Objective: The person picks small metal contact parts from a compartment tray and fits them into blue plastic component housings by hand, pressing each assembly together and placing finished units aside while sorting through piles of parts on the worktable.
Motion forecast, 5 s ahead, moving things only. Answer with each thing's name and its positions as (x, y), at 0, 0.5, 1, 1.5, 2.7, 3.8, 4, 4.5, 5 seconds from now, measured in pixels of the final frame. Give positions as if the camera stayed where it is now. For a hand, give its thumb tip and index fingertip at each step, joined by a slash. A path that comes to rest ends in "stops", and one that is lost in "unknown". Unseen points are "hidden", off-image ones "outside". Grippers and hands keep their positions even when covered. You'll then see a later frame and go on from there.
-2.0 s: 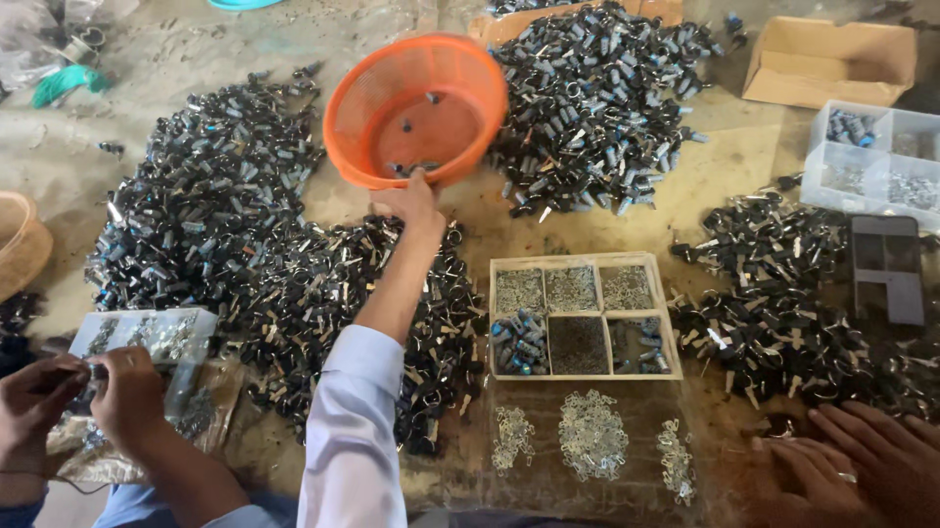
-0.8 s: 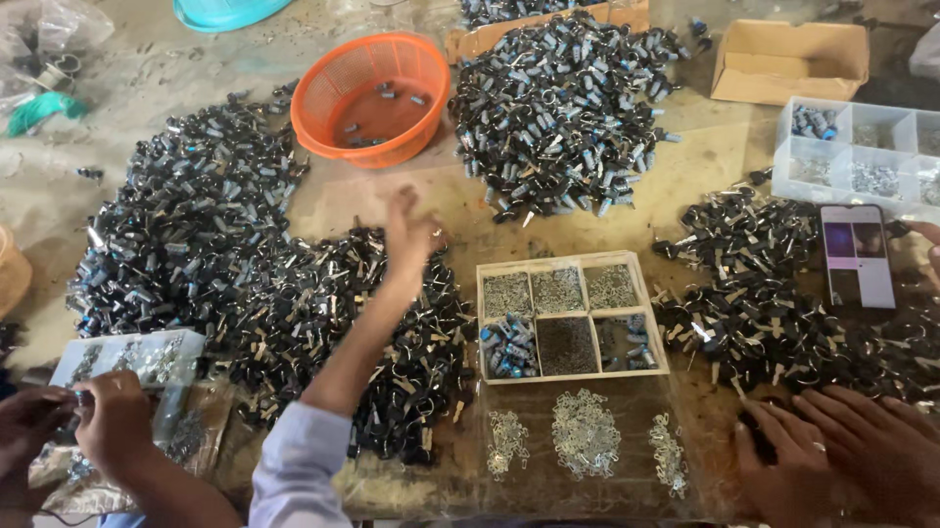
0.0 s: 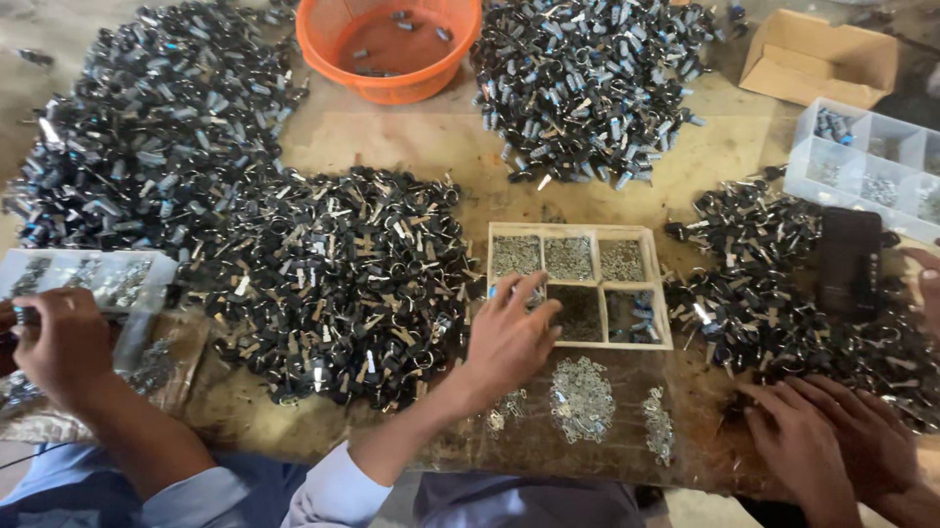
black-headed key: (739, 399) (723, 401) (729, 405) (733, 407) (641, 367) (632, 375) stops
left hand: (555, 331)/(557, 310) (612, 313)/(611, 308) (619, 322)/(616, 305) (562, 325)/(556, 306) (552, 323)/(551, 307) (550, 326)/(547, 305) (551, 330)/(547, 310) stops
right hand: (747, 400)/(742, 372) (734, 409)/(738, 387) (733, 412)/(743, 397) (746, 417)/(750, 394) (647, 383)/(656, 361) (579, 313)/(581, 303) (575, 318)/(573, 311) (570, 320)/(563, 313) (577, 326)/(570, 308)

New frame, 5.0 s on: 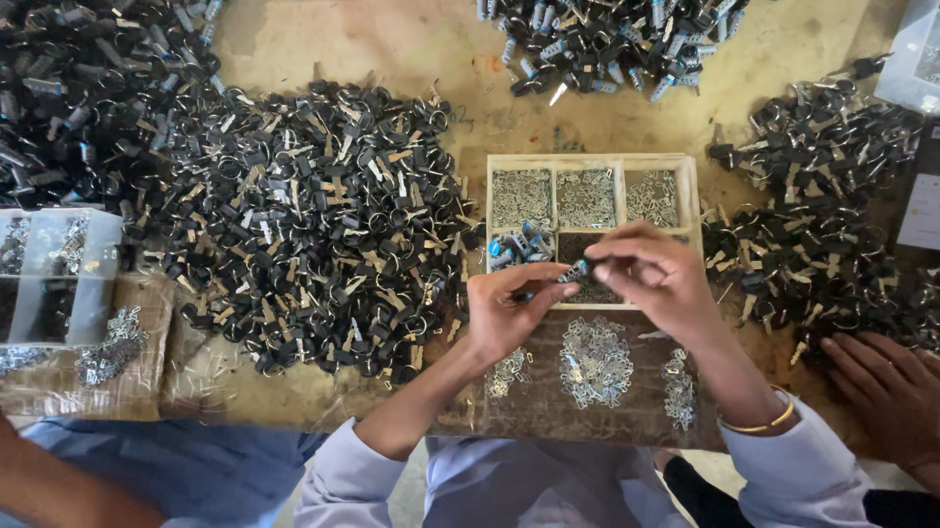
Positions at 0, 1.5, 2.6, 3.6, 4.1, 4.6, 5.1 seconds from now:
right hand: (594, 278)/(587, 257) (610, 264)/(607, 253) (589, 285)/(579, 275) (602, 258)/(606, 252) (598, 271)/(592, 261) stops

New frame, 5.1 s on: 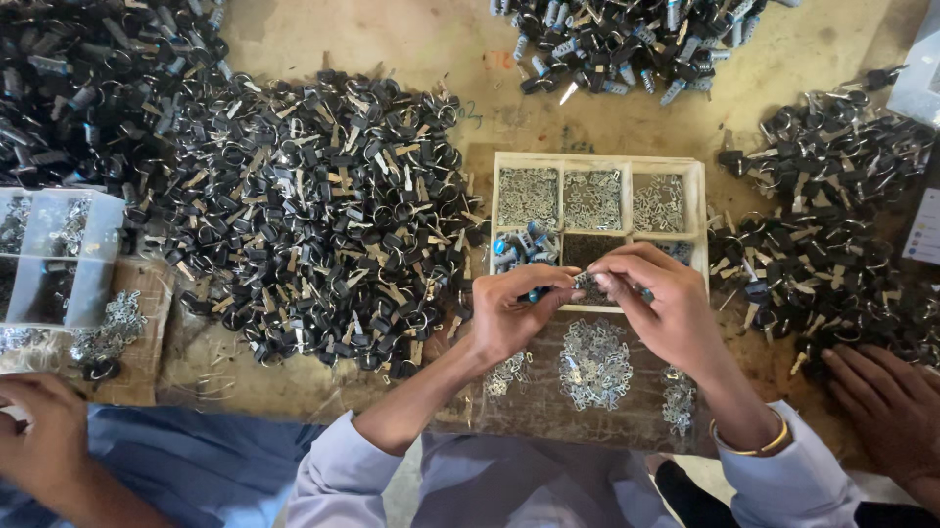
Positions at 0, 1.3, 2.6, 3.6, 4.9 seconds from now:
right hand: (603, 280)/(595, 266) (605, 271)/(604, 257) (594, 292)/(589, 277) (594, 287)/(590, 273) (681, 337)/(683, 323)

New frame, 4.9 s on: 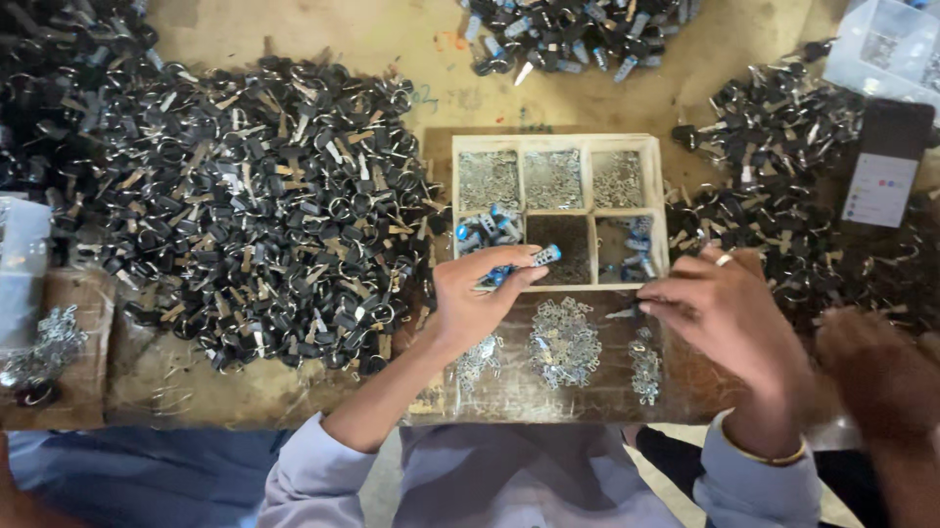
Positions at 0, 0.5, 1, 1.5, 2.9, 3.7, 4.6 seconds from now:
blue-tipped cylindrical housing: (545, 255) (525, 309) (508, 422) (518, 420) (483, 410) (488, 414) (535, 419)
left hand: (536, 269)/(529, 257) (514, 327)/(503, 310) (506, 434)/(498, 414) (517, 434)/(511, 415) (478, 426)/(470, 410) (489, 430)/(478, 413) (523, 438)/(522, 422)
right hand: (644, 309)/(645, 295) (588, 395)/(607, 381) (563, 437)/(571, 400) (574, 439)/(569, 421) (514, 414)/(517, 380) (533, 439)/(524, 420) (544, 440)/(551, 425)

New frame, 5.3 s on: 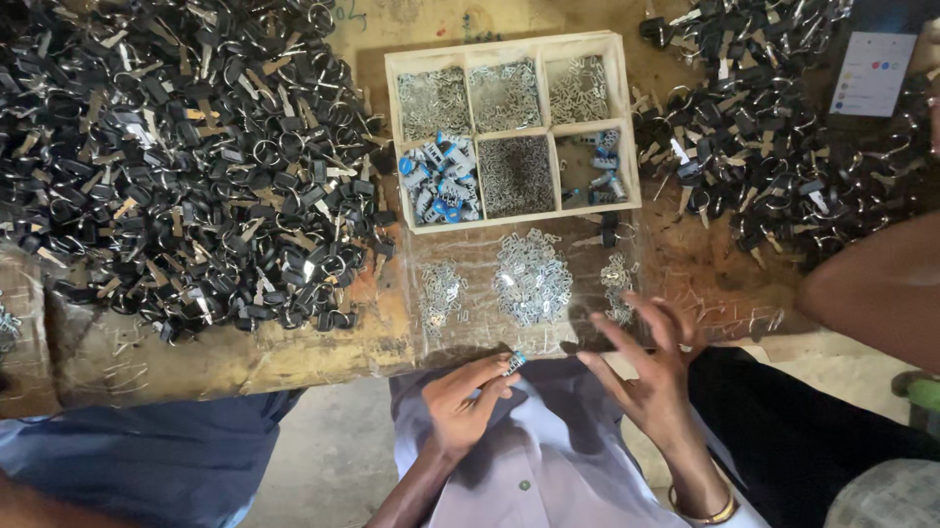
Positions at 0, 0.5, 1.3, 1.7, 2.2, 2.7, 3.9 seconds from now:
blue-tipped cylindrical housing: (513, 362) (506, 358) (515, 353) (511, 358) (493, 351) (495, 348) (510, 352)
left hand: (501, 375)/(503, 362) (497, 371)/(492, 354) (503, 369)/(500, 352) (500, 373)/(498, 359) (485, 365)/(481, 350) (483, 366)/(480, 353) (496, 370)/(496, 357)
right hand: (584, 359)/(602, 321) (589, 368)/(597, 338) (526, 368)/(530, 350) (563, 359)/(565, 333) (539, 376)/(532, 364) (503, 366)/(505, 348) (518, 370)/(520, 359)

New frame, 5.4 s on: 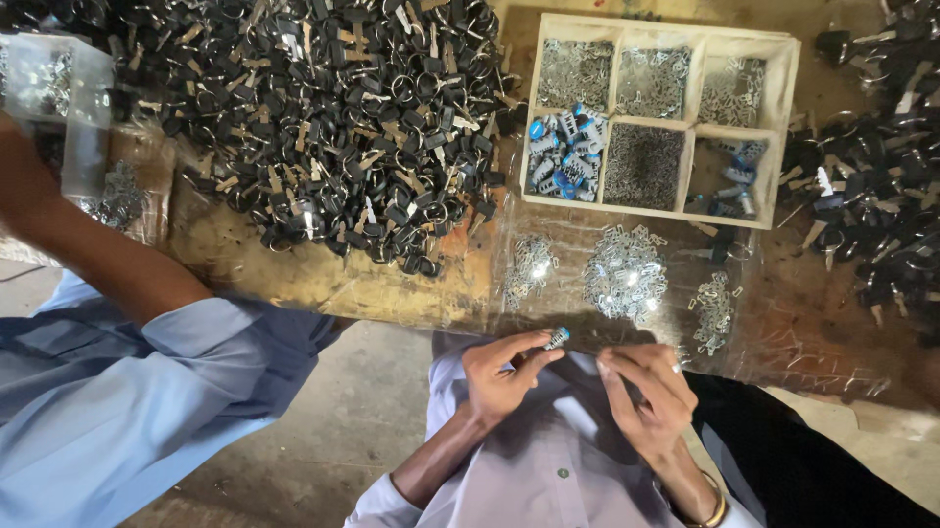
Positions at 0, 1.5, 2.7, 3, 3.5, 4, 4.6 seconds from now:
blue-tipped cylindrical housing: (557, 339) (557, 336) (579, 357) (574, 338) (574, 332) (535, 362) hidden
black-headed key: (718, 246) (718, 246) (742, 301) (748, 316) (604, 332) (843, 186) (840, 242)
left hand: (554, 356)/(544, 335) (551, 351)/(545, 332) (574, 366)/(577, 349) (568, 343)/(570, 331) (573, 340)/(570, 324) (564, 368)/(556, 341) (613, 204)/(611, 191)
right hand: (599, 363)/(602, 354) (580, 358)/(573, 343) (676, 277)/(688, 256) (713, 318)/(732, 303) (588, 345)/(585, 326) (820, 210)/(843, 183) (812, 231)/(837, 195)

